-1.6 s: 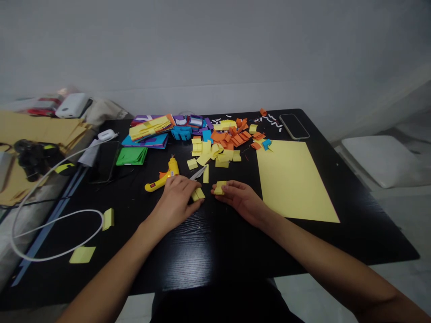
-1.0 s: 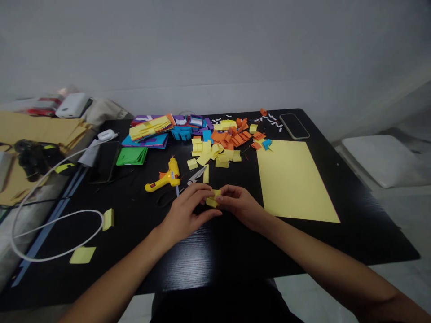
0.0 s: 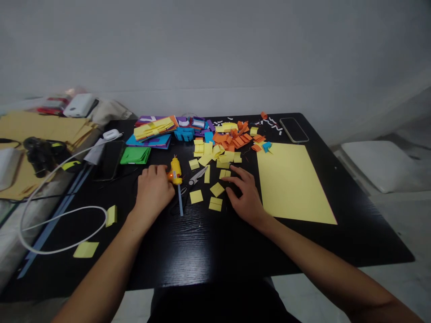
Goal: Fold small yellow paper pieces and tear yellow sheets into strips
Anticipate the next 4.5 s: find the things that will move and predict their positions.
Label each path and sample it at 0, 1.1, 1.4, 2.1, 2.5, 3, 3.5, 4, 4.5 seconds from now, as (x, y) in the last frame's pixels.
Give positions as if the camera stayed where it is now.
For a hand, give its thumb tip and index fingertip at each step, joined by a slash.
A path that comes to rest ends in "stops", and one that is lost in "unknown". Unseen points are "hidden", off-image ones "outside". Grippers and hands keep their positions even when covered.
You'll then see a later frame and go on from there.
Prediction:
yellow hot glue gun: (175, 172) (191, 174) (190, 173) (189, 177) (194, 183) (196, 185) stops
small folded yellow paper piece: (217, 189) (218, 192) (216, 192) (221, 183) (223, 181) (223, 181) (222, 184) (223, 183) (226, 179)
left hand: (166, 181)/(166, 168) (194, 180)/(195, 181) (194, 182)/(196, 181) (193, 186)/(194, 184) (196, 190)/(196, 191) (198, 193)/(195, 196) (199, 196)/(195, 199) stops
right hand: (229, 187)/(222, 180) (219, 197)/(220, 191) (219, 197)/(222, 192) (224, 186)/(226, 186) (225, 183)/(229, 183) (225, 185)/(228, 184) (224, 188)/(227, 186) (225, 187)/(228, 185) (227, 181)/(234, 180)

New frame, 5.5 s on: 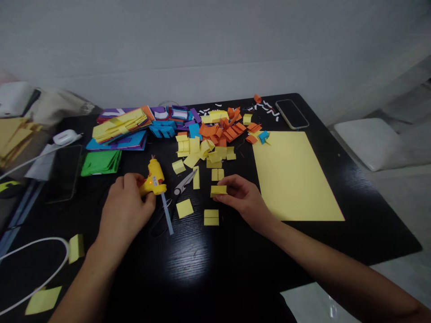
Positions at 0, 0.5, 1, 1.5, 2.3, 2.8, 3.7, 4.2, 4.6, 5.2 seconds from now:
yellow hot glue gun: (154, 179) (147, 187) (147, 187) (147, 187) (168, 190) (191, 211) (182, 202) (172, 191) (155, 179) (150, 187)
small folded yellow paper piece: (218, 191) (211, 209) (208, 215) (211, 202) (214, 189) (213, 187) (214, 187) (216, 184) (214, 189) (206, 204)
left hand: (151, 191)/(146, 181) (198, 212)/(199, 202) (202, 214)/(201, 219) (171, 192)/(177, 196) (171, 195)/(168, 189) (193, 216)/(189, 218) (183, 205)/(176, 215) (169, 198)/(170, 190) (147, 191)/(147, 177) (200, 207)/(198, 218)
right hand: (215, 198)/(220, 187) (208, 214)/(214, 203) (205, 217)/(209, 206) (213, 204)/(213, 203) (218, 186)/(216, 185) (219, 186)/(216, 183) (219, 187)/(217, 182) (221, 185)/(220, 180) (217, 192)/(221, 187) (207, 215)/(210, 197)

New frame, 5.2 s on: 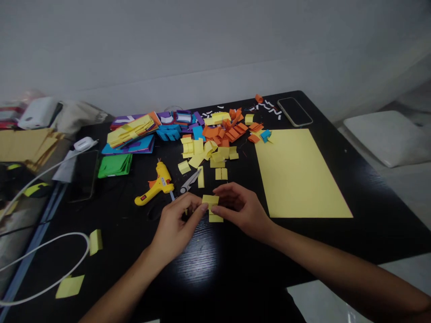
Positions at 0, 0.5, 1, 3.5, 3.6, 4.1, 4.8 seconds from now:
small folded yellow paper piece: (222, 174) (222, 174) (222, 174) (221, 177) (221, 177) (208, 195) (207, 200)
left hand: (205, 204)/(203, 214) (206, 207)/(205, 214) (205, 205)/(206, 207) (150, 186)/(158, 209) (172, 193)/(177, 194) (199, 201)/(203, 194) (208, 207)/(204, 199)
right hand: (211, 211)/(214, 195) (210, 212)/(212, 206) (212, 206)/(213, 198) (225, 187)/(219, 174) (225, 187)/(219, 172) (215, 202)/(213, 186) (215, 204)/(213, 198)

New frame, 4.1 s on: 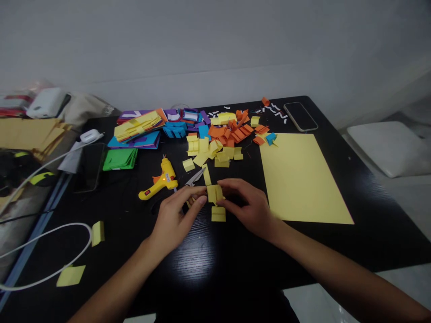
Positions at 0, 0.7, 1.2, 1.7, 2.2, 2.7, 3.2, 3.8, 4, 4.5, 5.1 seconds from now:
small folded yellow paper piece: (193, 203) (193, 203) (193, 203) (193, 203) (193, 203) (194, 204) (199, 204) (213, 207) (213, 206) (209, 208) (208, 200)
small folded yellow paper piece: (215, 193) (214, 197) (215, 196) (207, 196) (202, 191) stops
left hand: (203, 199)/(207, 192) (212, 206)/(208, 197) (209, 206)/(210, 195) (203, 198)/(203, 191) (198, 195)/(201, 186) (198, 203)/(196, 191) (197, 201)/(200, 194) (208, 207)/(210, 200) (209, 208)/(211, 199) (211, 210)/(213, 201) (205, 203)/(211, 193)
right hand: (218, 201)/(218, 185) (219, 202)/(217, 197) (222, 202)/(216, 201) (216, 209)/(218, 199) (216, 219)/(216, 214) (214, 215)/(216, 212) (213, 212)/(214, 204) (216, 205)/(215, 203) (216, 204)/(215, 202) (215, 210)/(214, 207) (219, 199)/(215, 194)

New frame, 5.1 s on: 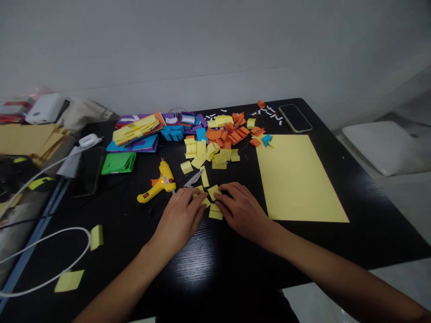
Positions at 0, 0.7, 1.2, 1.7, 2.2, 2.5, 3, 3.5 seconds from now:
yellow paper strip: (205, 177) (205, 177) (205, 177) (202, 174) (203, 190) (203, 199) (205, 199) (234, 166)
left hand: (203, 205)/(209, 194) (205, 203)/(215, 191) (200, 198)/(205, 192) (201, 198)/(203, 191) (196, 195)/(198, 181) (204, 198)/(203, 196) (201, 198)/(198, 194) (200, 200)/(203, 196)
right hand: (217, 201)/(213, 196) (219, 201)/(213, 197) (261, 179)/(267, 162) (203, 180)/(203, 171) (204, 191)/(202, 180) (207, 202)/(207, 198) (206, 206)/(211, 197) (245, 166)/(252, 151)

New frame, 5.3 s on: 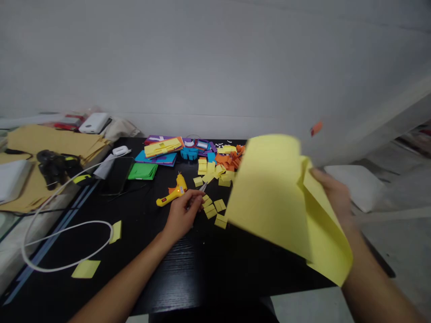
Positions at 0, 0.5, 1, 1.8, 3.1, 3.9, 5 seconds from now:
large yellow paper sheet: (286, 202) (205, 226) (229, 237) (212, 233) (212, 229) (212, 230) (215, 235)
right hand: (301, 168)/(280, 173) (222, 195)/(216, 199) (230, 196)/(225, 211) (226, 199)/(222, 199) (228, 198)/(227, 193) stops

